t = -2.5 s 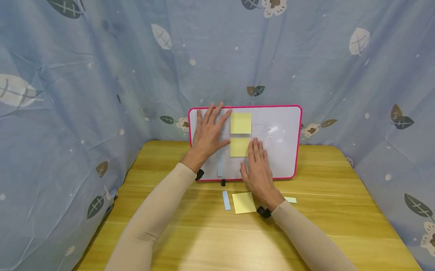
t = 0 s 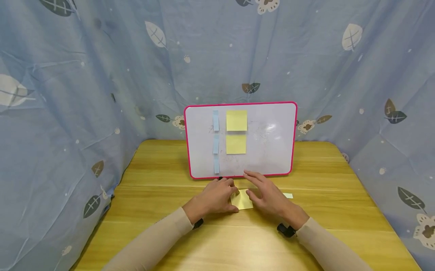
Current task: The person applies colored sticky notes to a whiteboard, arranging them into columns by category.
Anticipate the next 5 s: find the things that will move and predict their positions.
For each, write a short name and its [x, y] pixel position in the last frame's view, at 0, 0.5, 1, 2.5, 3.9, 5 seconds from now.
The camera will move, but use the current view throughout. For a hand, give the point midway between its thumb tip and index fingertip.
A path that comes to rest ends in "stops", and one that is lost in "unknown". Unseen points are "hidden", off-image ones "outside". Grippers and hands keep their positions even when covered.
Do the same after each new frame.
yellow square sticky note: [243, 199] [243, 199] [241, 201] [241, 185] [244, 161] [235, 164]
left hand: [236, 204] [236, 205] [235, 204] [236, 202] [237, 205] [225, 171]
right hand: [243, 184] [240, 193] [240, 204] [244, 185] [250, 170] [237, 173]

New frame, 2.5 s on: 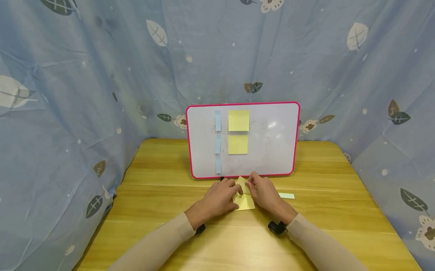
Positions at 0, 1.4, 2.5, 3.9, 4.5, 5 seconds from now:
yellow square sticky note: [243, 185] [246, 162] [237, 165] stops
left hand: [238, 202] [238, 206] [227, 171] [227, 176] stops
right hand: [246, 185] [252, 170] [239, 173] [234, 173] [228, 177] [233, 176]

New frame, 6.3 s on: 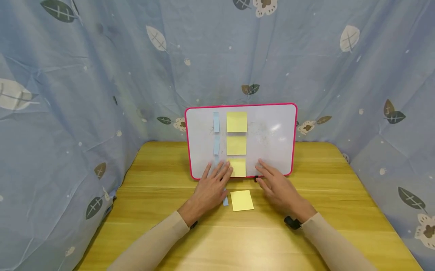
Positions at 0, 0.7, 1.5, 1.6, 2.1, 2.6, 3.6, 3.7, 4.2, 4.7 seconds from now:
pad of narrow green sticky strips: hidden [281, 196] [261, 196] [260, 195] [258, 194] [257, 193] [257, 199] stops
left hand: [228, 180] [241, 190] [250, 201] stops
right hand: [255, 174] [279, 195] [260, 198] [259, 197] [259, 195] [257, 195] [254, 207] [254, 207] stops

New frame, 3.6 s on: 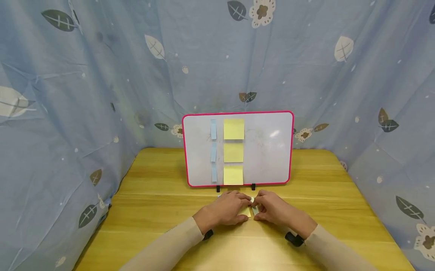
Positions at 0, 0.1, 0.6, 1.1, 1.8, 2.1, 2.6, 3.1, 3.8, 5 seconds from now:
left hand: [248, 212] [248, 212] [248, 211] [248, 210] [249, 210] [249, 209] [248, 208] [248, 208] [248, 207] [253, 203]
right hand: [251, 214] [251, 213] [252, 214] [252, 210] [251, 213] [252, 215] [252, 215] [252, 212] [253, 210] [254, 195]

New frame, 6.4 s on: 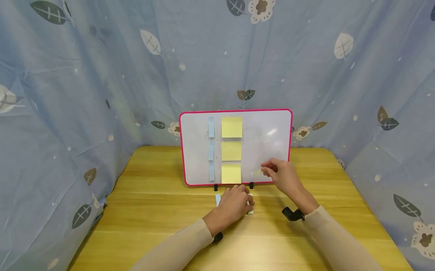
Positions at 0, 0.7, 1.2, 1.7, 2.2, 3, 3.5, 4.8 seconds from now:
narrow green sticky strip: [258, 172] [258, 140] [257, 130] [256, 126] [254, 126] stops
left hand: [252, 208] [253, 177] [238, 130] [244, 115] [249, 114] [250, 112] [250, 117] [243, 167]
right hand: [261, 168] [261, 148] [258, 138] [255, 132] [253, 131] [251, 134] [248, 146] [253, 185]

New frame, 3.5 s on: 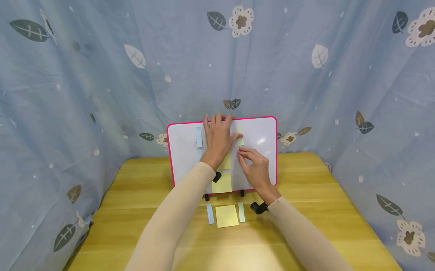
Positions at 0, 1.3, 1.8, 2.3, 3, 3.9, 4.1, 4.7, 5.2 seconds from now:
narrow green sticky strip: [241, 212] [241, 212] [241, 212] [241, 212] [240, 210] [240, 201] [240, 199] [241, 197] [242, 189]
left hand: [237, 125] [231, 174] [231, 203] [231, 222] [229, 219] [238, 226] stops
right hand: [236, 153] [242, 192] [239, 210] [236, 217] [238, 212] [240, 197] [240, 195] [242, 192] [243, 187]

